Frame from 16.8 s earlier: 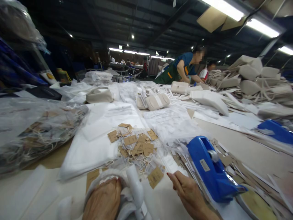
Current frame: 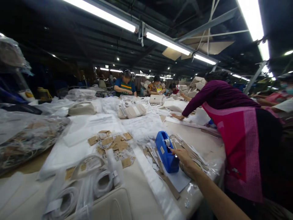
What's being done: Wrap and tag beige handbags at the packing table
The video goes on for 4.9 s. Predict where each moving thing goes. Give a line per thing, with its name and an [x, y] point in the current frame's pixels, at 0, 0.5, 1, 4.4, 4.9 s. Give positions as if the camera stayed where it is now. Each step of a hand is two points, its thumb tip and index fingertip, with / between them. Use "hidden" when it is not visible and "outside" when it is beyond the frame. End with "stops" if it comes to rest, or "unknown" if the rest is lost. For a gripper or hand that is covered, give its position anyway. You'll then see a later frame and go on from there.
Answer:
beige leather tag with thin strap: hidden hidden hidden [141, 205] outside
right hand: [173, 148]/[173, 155] [181, 170]/[179, 177] [171, 188]/[178, 199] [129, 219]/[132, 215] outside

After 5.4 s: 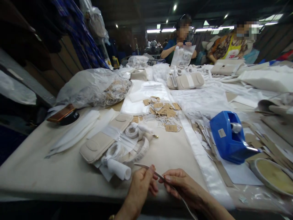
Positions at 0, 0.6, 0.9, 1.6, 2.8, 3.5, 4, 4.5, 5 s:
beige leather tag with thin strap: [166, 181] [153, 166] [151, 162] [149, 164] [154, 169] [144, 161] [139, 159] [140, 160] [142, 161]
left hand: [155, 169]/[158, 178] [134, 142]/[136, 153] [139, 145]/[139, 148] [136, 144]/[139, 143] [131, 152]/[131, 152] [135, 156]/[138, 160] [132, 161]/[137, 157] [136, 163]/[144, 155] [139, 154]/[139, 157]
right hand: [164, 175]/[160, 184] [155, 164]/[155, 172] [147, 154]/[146, 160] [144, 155]/[144, 163] [155, 169]/[151, 164] [149, 164]/[143, 160] [145, 162]/[140, 167] [142, 162]/[134, 150] [144, 160]/[140, 162]

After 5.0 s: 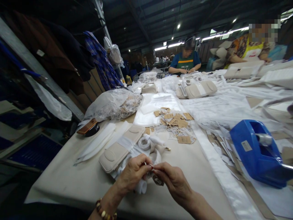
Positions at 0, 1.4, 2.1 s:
left hand: [151, 166]/[151, 170] [156, 173]/[152, 175] [151, 180]/[158, 180]
right hand: [156, 172]/[152, 174] [156, 168]/[156, 176] [158, 179]/[155, 180]

